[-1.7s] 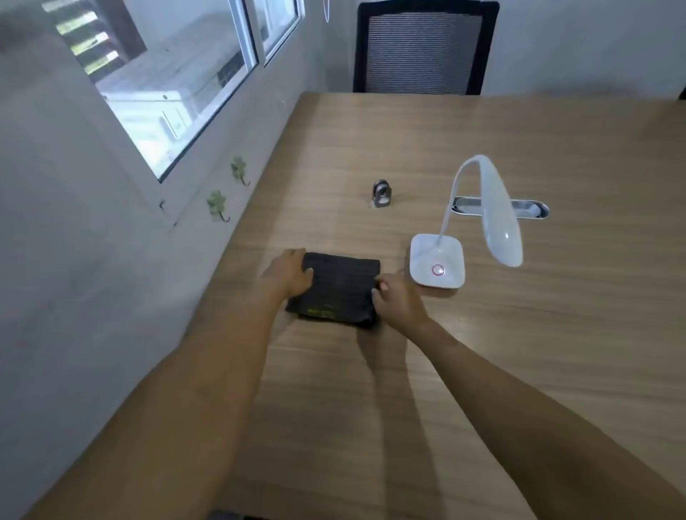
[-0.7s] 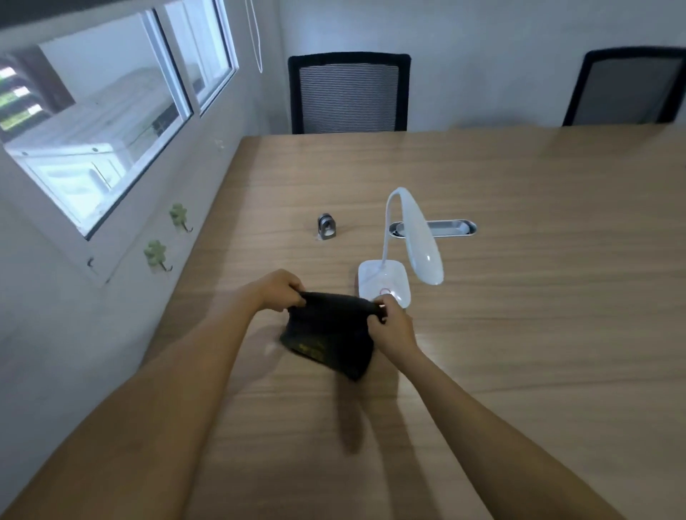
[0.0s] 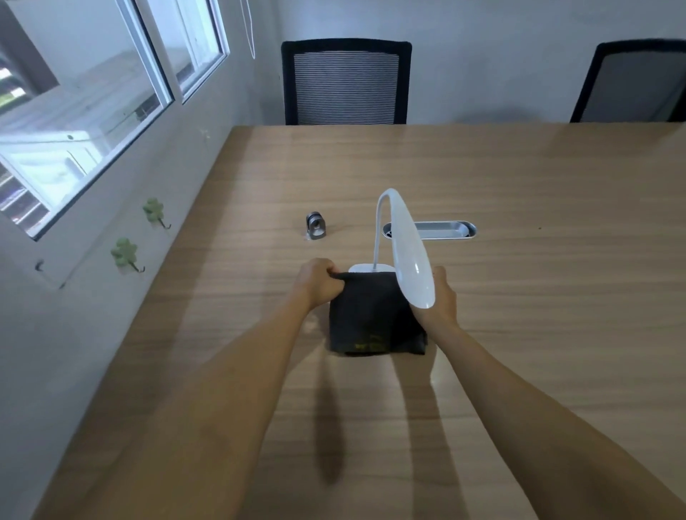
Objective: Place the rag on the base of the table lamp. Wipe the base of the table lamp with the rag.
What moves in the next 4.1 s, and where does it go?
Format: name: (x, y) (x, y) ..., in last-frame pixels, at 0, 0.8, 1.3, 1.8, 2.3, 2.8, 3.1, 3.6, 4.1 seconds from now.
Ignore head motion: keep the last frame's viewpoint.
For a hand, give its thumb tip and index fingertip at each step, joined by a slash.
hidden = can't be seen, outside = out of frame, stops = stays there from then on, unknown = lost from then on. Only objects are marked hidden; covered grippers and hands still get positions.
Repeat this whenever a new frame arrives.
dark grey rag: (372, 314) (365, 306) (385, 307) (376, 302) (372, 306) (389, 300) (397, 300) stops
white gooseneck table lamp: (408, 251) (409, 253) (421, 257) (400, 259) (395, 260) (434, 273) (446, 270) stops
left hand: (336, 283)/(334, 285) (403, 179)/(403, 214) (396, 187)/(398, 215) (396, 194)/(400, 217) (399, 192)/(423, 200) (412, 179)/(421, 211) (452, 188)/(440, 210) (430, 184)/(423, 213) (431, 205)/(436, 216)
right hand: (411, 290)/(423, 281) (340, 309)/(377, 277) (351, 300)/(378, 275) (357, 317)/(370, 288) (368, 318)/(383, 288) (364, 310)/(377, 280) (371, 293)/(390, 273) (382, 283)/(401, 266) (378, 287)/(396, 266)

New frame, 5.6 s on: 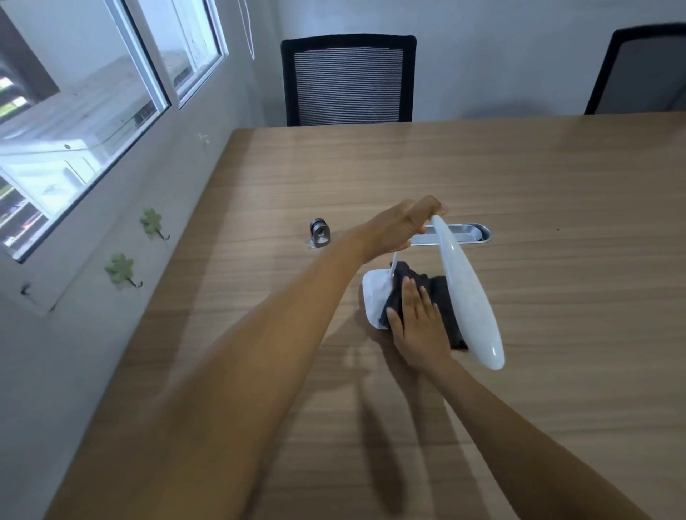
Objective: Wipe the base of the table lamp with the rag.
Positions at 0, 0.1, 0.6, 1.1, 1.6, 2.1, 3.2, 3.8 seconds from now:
dark grey rag: (424, 301) (424, 311) (423, 315) (396, 309) (396, 305) (407, 307) stops
right hand: (396, 305)/(414, 275) (389, 327)/(409, 291) (395, 327)/(397, 296) (359, 302)/(388, 275) (378, 285)/(416, 272) (399, 280)/(414, 271) (391, 299)/(403, 273) (379, 288)/(401, 271)

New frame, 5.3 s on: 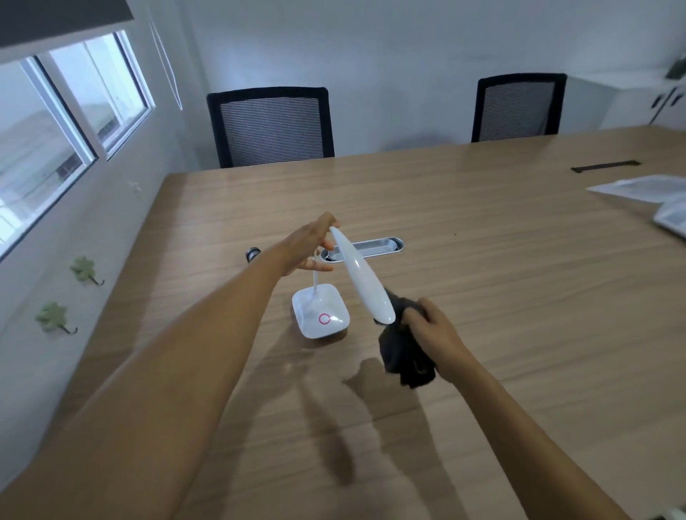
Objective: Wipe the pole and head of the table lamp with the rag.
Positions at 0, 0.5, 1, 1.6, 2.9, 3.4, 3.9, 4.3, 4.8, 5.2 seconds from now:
dark grey rag: (405, 343) (350, 289) (358, 298) (360, 307) (355, 323) (351, 308) (350, 311) (339, 304) (337, 327) (326, 308)
white gooseneck table lamp: (361, 277) (320, 299) (319, 299) (317, 297) (316, 295) (309, 302) (311, 297) (316, 293) (318, 290) (312, 287)
right hand: (403, 315)/(405, 320) (377, 291)/(334, 271) (390, 294)/(358, 274) (356, 301)/(350, 289) (354, 310)/(346, 288) (346, 273)/(350, 297) (347, 278)/(363, 270) (327, 337)/(344, 271) (335, 355)/(344, 294) (328, 311)/(338, 261)

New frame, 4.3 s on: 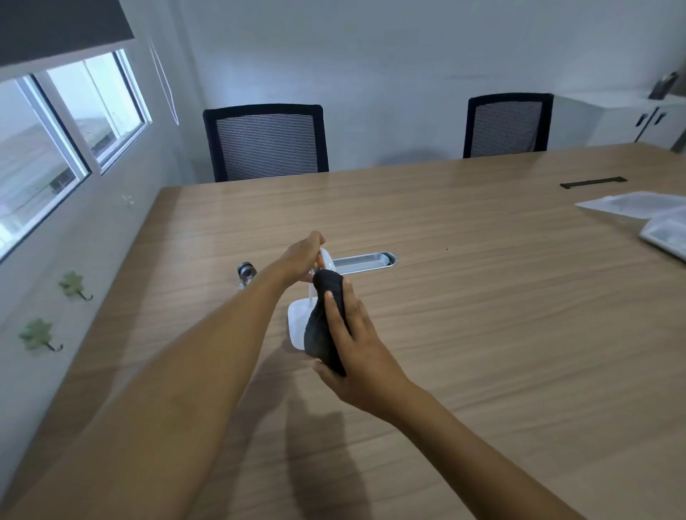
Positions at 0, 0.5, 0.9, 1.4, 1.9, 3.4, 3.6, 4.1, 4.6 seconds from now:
dark grey rag: (326, 323) (323, 345) (313, 326) (311, 316) (315, 312) (323, 335) (323, 339) (357, 415) (368, 469)
white gooseneck table lamp: (305, 310) (307, 307) (302, 303) (301, 300) (301, 301) (306, 304) (307, 305) (342, 312) (343, 315)
left hand: (320, 236)/(324, 260) (322, 238)/(328, 254) (321, 235)/(327, 252) (319, 235)/(327, 253) (322, 232)/(329, 253) (342, 262)/(337, 264) (344, 259)/(338, 262) (341, 254)/(334, 263) (296, 318)/(298, 320)
right hand: (314, 356)/(332, 289) (322, 374)/(331, 312) (315, 329)/(325, 279) (320, 308)/(327, 265) (323, 303)/(334, 262) (334, 331)/(348, 290) (333, 343)/(345, 300) (377, 411)/(365, 377) (374, 428)/(362, 440)

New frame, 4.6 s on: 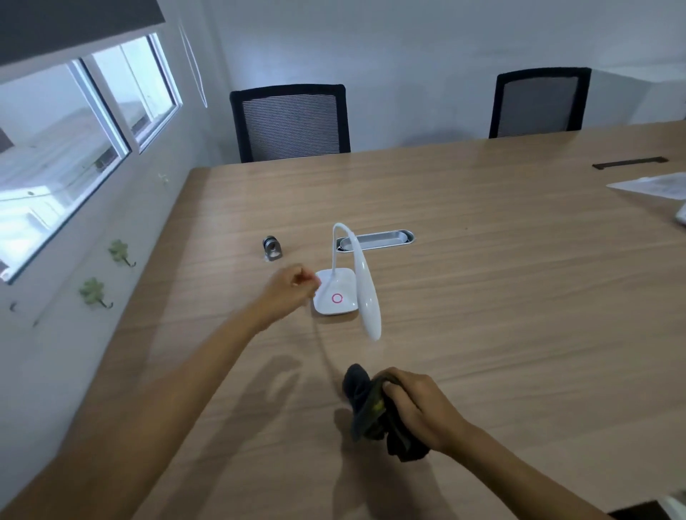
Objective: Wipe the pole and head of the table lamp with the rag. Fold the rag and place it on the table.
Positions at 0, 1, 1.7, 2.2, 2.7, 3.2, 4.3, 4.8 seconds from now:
dark grey rag: (378, 414) (227, 421) (179, 315) (178, 334) (211, 365) (216, 369) (206, 385) (221, 377)
left hand: (316, 282)/(317, 284) (219, 368)/(220, 367) (159, 282)/(166, 272) (158, 339)/(170, 336) (190, 353)/(190, 355) (210, 418)/(211, 400) (193, 384)/(192, 383) (207, 367)/(203, 349)
right hand: (385, 380)/(374, 390) (251, 385)/(255, 379) (240, 268)/(242, 275) (255, 299)/(258, 306) (258, 317)/(258, 318) (279, 388)/(265, 380) (272, 356)/(258, 362) (274, 352)/(276, 338)

